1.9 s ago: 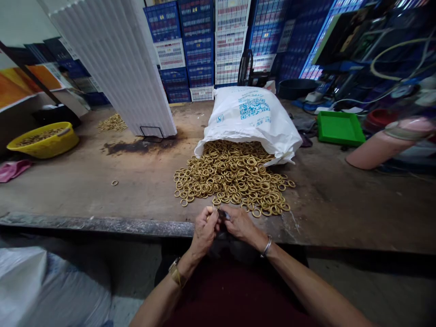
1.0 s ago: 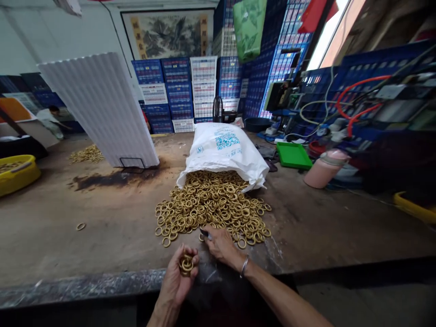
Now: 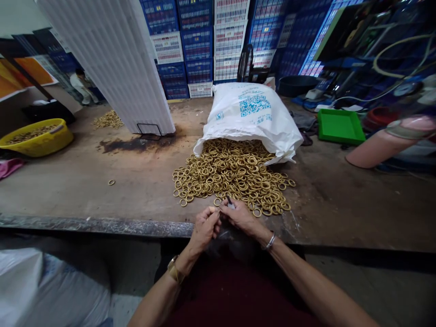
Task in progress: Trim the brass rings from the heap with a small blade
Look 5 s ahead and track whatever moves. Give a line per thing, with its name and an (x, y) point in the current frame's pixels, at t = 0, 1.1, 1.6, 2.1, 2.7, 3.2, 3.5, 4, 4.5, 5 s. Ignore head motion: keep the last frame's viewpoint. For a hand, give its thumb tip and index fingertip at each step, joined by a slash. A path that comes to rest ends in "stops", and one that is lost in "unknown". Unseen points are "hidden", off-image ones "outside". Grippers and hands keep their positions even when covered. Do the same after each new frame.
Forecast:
small trimming blade: (230, 203) (225, 213) (222, 218) (222, 218) (216, 202) (222, 202) (227, 208) (229, 206) (231, 204) (226, 218)
brass ring: (219, 211) (218, 212) (215, 212) (214, 214) (205, 222) hidden hidden hidden hidden hidden
brass ring: (217, 202) (217, 202) (217, 202) (217, 202) (217, 205) (217, 208) (217, 210) (218, 214) stops
left hand: (219, 211)/(220, 217) (218, 215)/(217, 221) (216, 216)/(216, 222) (215, 216)/(214, 223) (203, 215)/(203, 220) (205, 214)/(203, 217) (213, 211)/(214, 209) (217, 213)/(217, 218) (220, 216)/(219, 220) (217, 215)/(215, 219)
right hand: (220, 207)/(223, 210) (224, 216)/(221, 219) (224, 223)/(219, 225) (223, 222)/(218, 223) (218, 206)/(217, 201) (219, 206)/(220, 203) (219, 212)/(222, 212) (219, 211)/(222, 212) (221, 209)/(223, 212) (225, 221)/(222, 225)

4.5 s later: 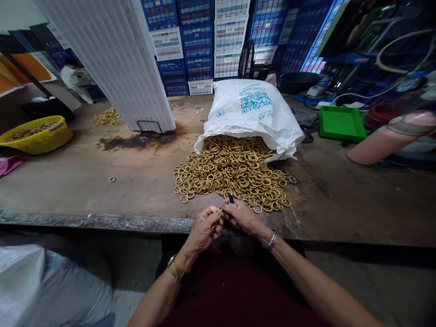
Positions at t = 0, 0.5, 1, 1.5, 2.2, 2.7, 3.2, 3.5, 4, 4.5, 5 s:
small trimming blade: (232, 201) (227, 214) (225, 215) (228, 202) (229, 195) (235, 201) (234, 200) (239, 196) (239, 201) (240, 196) (241, 197)
brass ring: (221, 212) (220, 212) (218, 213) (213, 214) hidden hidden hidden hidden hidden hidden hidden
left hand: (221, 212)/(220, 216) (218, 211)/(216, 215) (218, 212)/(215, 218) (213, 211)/(213, 220) (209, 209)/(208, 210) (219, 207)/(217, 206) (225, 198)/(223, 203) (226, 200)/(224, 197) (229, 198)/(229, 202) (232, 200)/(232, 203) (231, 203)/(230, 208)
right hand: (222, 205)/(224, 208) (226, 218)/(223, 221) (224, 219)/(221, 223) (229, 205)/(226, 202) (232, 198)/(231, 197) (231, 202)/(228, 202) (228, 199)/(226, 200) (231, 195)/(231, 197) (232, 201)/(231, 204) (233, 194)/(233, 200) (231, 200)/(233, 202)

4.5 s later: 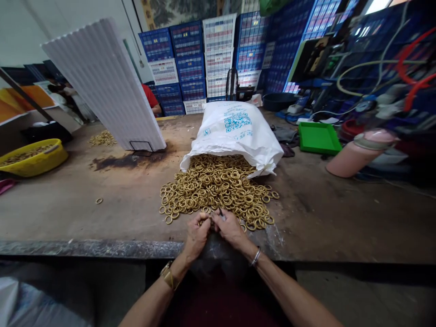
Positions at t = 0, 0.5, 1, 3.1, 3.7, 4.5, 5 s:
small trimming blade: (221, 214) (222, 216) (220, 224) (211, 211) (218, 219) (219, 221) (216, 232)
left hand: (212, 219)/(214, 222) (211, 223)/(212, 227) (203, 227)/(203, 229) unknown
right hand: (214, 213)/(216, 219) (212, 219)/(215, 221) (212, 224)/(210, 227) (211, 214)/(212, 214) (212, 231)/(213, 230) (211, 224)/(213, 231) (217, 236)/(213, 239)

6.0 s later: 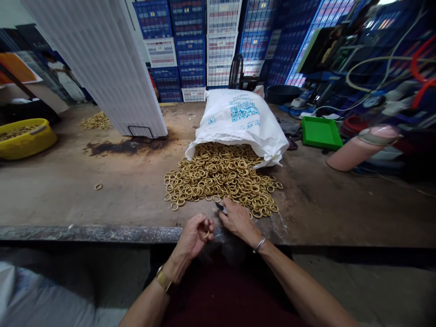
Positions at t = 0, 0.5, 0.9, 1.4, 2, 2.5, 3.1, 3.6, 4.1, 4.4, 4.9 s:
small trimming blade: (221, 207) (227, 206) (227, 206) (229, 210) (217, 208) (214, 201) (218, 205) (221, 212) (223, 204) (215, 218) (215, 203)
brass ring: hidden hidden hidden hidden hidden hidden (214, 209) (210, 213) (211, 215) (208, 214) (208, 218)
left hand: (206, 215)/(205, 223) (215, 222)/(217, 216) (217, 220)/(217, 222) (212, 216)/(214, 222) (212, 221)/(213, 228) (201, 216)/(205, 218) (204, 212)/(203, 213) (210, 213)/(209, 220) (209, 213)/(211, 219) (208, 212)/(209, 221) (204, 217)/(207, 225)
right hand: (222, 211)/(223, 207) (218, 215)/(221, 215) (217, 210)/(220, 216) (220, 212)/(221, 218) (220, 214)/(218, 213) (218, 205)/(217, 203) (217, 210)/(219, 206) (212, 213)/(214, 215) (215, 209)/(215, 213) (216, 221)/(214, 224) (217, 207)/(214, 203)

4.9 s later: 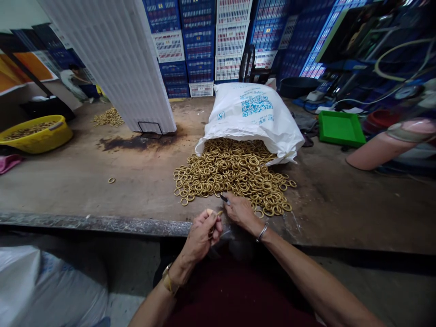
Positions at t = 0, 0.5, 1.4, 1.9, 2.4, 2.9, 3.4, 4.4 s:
small trimming blade: (225, 199) (219, 205) (223, 209) (227, 203) (227, 210) (220, 210) (218, 185) (230, 200)
handful of brass rings: (212, 233) (203, 224) (211, 226) (212, 225) (214, 225) (209, 226) (204, 226) hidden
left hand: (215, 212)/(217, 220) (206, 211)/(208, 210) (214, 208)/(214, 212) (217, 212)/(216, 218) (216, 209)/(217, 215) (215, 213)/(216, 219) (206, 211)/(209, 217) (219, 213)/(223, 210)
right hand: (227, 203)/(224, 199) (224, 208)/(221, 207) (223, 211)/(222, 212) (219, 208)/(221, 212) (224, 212)/(223, 217) (225, 213)/(222, 212) (218, 188)/(219, 185) (222, 211)/(224, 210)

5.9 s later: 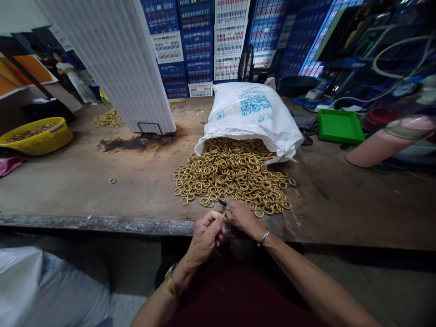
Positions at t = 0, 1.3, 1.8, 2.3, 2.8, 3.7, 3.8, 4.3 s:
small trimming blade: (223, 203) (226, 202) (230, 202) (222, 217) (216, 197) (226, 204) (225, 205) (230, 204)
left hand: (221, 215)/(221, 221) (215, 210)/(215, 216) (216, 212)/(219, 217) (217, 213)/(216, 220) (210, 216)/(212, 224) (210, 206)/(210, 205) (213, 207)/(214, 207) (220, 210)/(221, 216)
right hand: (228, 210)/(224, 207) (217, 207)/(221, 211) (222, 206)/(222, 211) (225, 219)/(221, 219) (216, 199)/(217, 197) (220, 204)/(219, 206) (220, 206)/(219, 208) (221, 205)/(223, 209)

